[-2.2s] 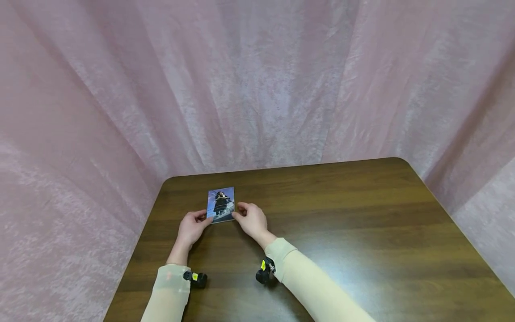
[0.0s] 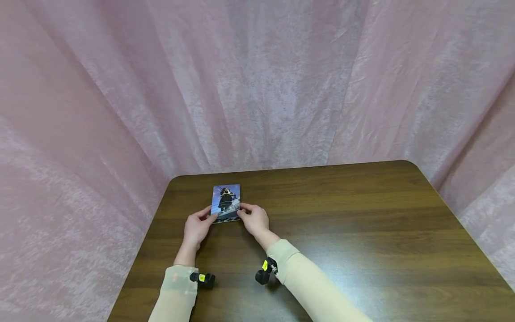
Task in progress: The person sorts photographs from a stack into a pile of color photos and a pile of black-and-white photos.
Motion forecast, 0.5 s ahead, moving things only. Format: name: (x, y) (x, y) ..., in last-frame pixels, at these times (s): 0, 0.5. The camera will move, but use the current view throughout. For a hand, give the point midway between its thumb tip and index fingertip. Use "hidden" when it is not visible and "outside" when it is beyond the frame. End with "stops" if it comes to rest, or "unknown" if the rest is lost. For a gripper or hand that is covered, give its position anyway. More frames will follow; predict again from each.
purple-blue color photo of a couple: (226, 202) (255, 191)
left hand: (213, 209) (243, 199)
right hand: (237, 207) (266, 199)

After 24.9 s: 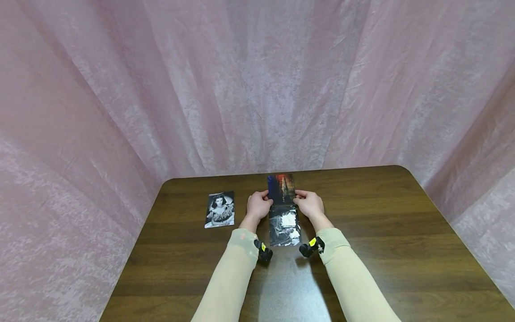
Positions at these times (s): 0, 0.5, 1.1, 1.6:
left hand: (268, 194) (268, 194) (263, 193) (258, 200)

